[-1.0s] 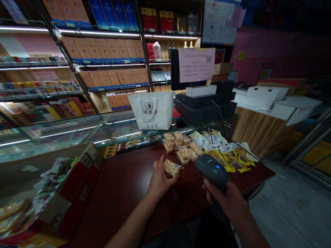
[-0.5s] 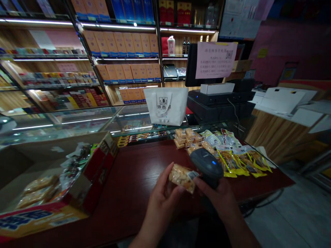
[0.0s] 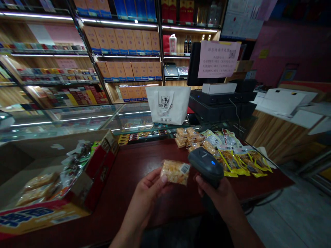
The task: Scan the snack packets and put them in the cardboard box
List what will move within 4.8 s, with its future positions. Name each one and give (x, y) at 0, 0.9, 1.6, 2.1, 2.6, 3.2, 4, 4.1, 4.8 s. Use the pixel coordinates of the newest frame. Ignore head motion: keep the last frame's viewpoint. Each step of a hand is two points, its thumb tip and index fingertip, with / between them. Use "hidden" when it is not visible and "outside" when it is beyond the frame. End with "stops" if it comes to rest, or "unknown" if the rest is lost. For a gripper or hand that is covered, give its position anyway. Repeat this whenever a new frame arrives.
black handheld barcode scanner: (206, 165) (190, 180) hidden hidden hidden (260, 170) (235, 164) (223, 166) (218, 169)
clear-wrapped golden pastry packet: (175, 172) (151, 165) (28, 170) outside (28, 187) stops
clear-wrapped golden pastry packet: (196, 146) (196, 146) (196, 146) (196, 146) (196, 146) (198, 149) (209, 175) (207, 182) (184, 173)
left hand: (167, 176)/(168, 168) (148, 172)/(141, 164) (80, 170)/(71, 162) (33, 181)/(25, 184) (51, 155)/(43, 149) (198, 157)/(194, 141) (212, 195)/(200, 155) (212, 206)/(195, 159) (182, 185)/(177, 167)
right hand: (195, 177)/(198, 184) (184, 194)/(190, 199) unknown

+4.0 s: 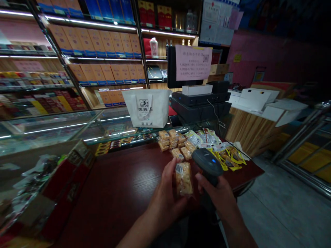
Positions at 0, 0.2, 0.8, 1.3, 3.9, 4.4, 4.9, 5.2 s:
black handheld barcode scanner: (208, 165) (196, 168) (191, 172) (172, 189) hidden hidden (270, 183) (265, 181)
clear-wrapped golden pastry packet: (184, 179) (180, 187) (156, 182) (125, 178) hidden outside stops
left hand: (188, 200)/(175, 159) (185, 211)/(168, 165) (153, 195)/(151, 175) (118, 183)/(115, 175) (6, 169)/(4, 164) (154, 167)/(156, 160) (184, 154)/(184, 147) (195, 154)/(189, 137)
right hand: (195, 174)/(198, 177) (184, 181)/(186, 176) (176, 184)/(177, 187) (162, 207)/(169, 207) unknown

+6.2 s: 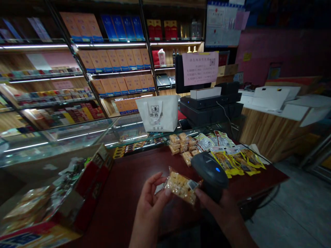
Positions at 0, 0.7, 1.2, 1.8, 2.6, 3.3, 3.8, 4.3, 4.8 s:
black handheld barcode scanner: (209, 172) (184, 200) (181, 202) (180, 202) hidden hidden (190, 184) (217, 181) (218, 171)
clear-wrapped golden pastry packet: (182, 187) (146, 186) (144, 185) (142, 186) (25, 172) (29, 199) hidden hidden hidden
clear-wrapped golden pastry packet: (187, 158) (187, 158) (187, 158) (187, 158) (187, 158) (187, 158) (187, 158) (189, 157) (190, 172)
left hand: (169, 187)/(164, 177) (139, 193)/(135, 183) (136, 194)/(131, 182) (133, 195)/(130, 183) (7, 179)/outside (38, 174)/(35, 180) (109, 147)/(106, 146) (192, 166)/(189, 148) (197, 179)/(183, 156)
right hand: (195, 189)/(198, 187) (180, 220)/(187, 222) (177, 223)/(175, 208) (175, 220)/(187, 229) unknown

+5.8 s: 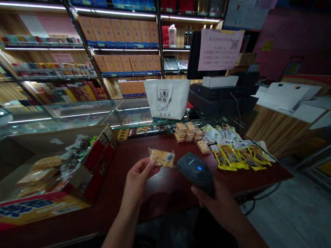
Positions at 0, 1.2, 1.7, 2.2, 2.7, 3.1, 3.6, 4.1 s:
black handheld barcode scanner: (195, 172) (190, 175) (207, 169) (226, 163) (246, 157) (258, 165) (215, 162) (205, 162)
clear-wrapped golden pastry packet: (162, 158) (106, 152) (27, 168) (43, 165) stops
clear-wrapped golden pastry packet: (203, 147) (203, 147) (203, 147) (203, 147) (203, 147) (202, 148) (195, 170) (175, 171)
left hand: (157, 160)/(156, 159) (103, 156)/(104, 153) (37, 156)/(30, 165) unknown
right hand: (191, 184)/(193, 184) (184, 191)/(195, 201) unknown

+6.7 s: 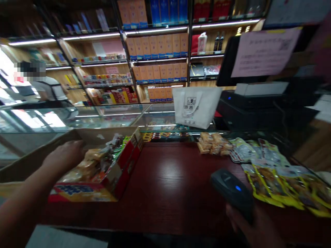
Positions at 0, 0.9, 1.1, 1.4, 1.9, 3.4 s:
black handheld barcode scanner: hidden (302, 204) (296, 199) (285, 189) (265, 188) (235, 203)
clear-wrapped golden pastry packet: (206, 138) (207, 133) (207, 134) (221, 154) (230, 193) (194, 167)

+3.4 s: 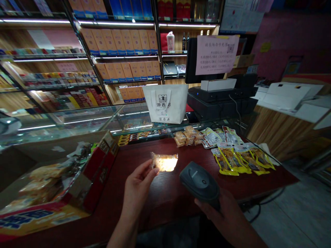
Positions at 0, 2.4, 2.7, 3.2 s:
black handheld barcode scanner: (200, 184) (220, 178) (226, 178) (236, 169)
clear-wrapped golden pastry packet: (165, 163) (50, 169) hidden hidden
clear-wrapped golden pastry packet: (189, 130) (189, 130) (190, 130) (198, 147)
left hand: (159, 168)/(154, 160) (184, 141)/(181, 131) (193, 135)/(189, 124) (203, 154)/(193, 135)
right hand: (195, 198)/(196, 198) (216, 187)/(222, 199) (222, 187)/(227, 199) (228, 178)/(225, 188)

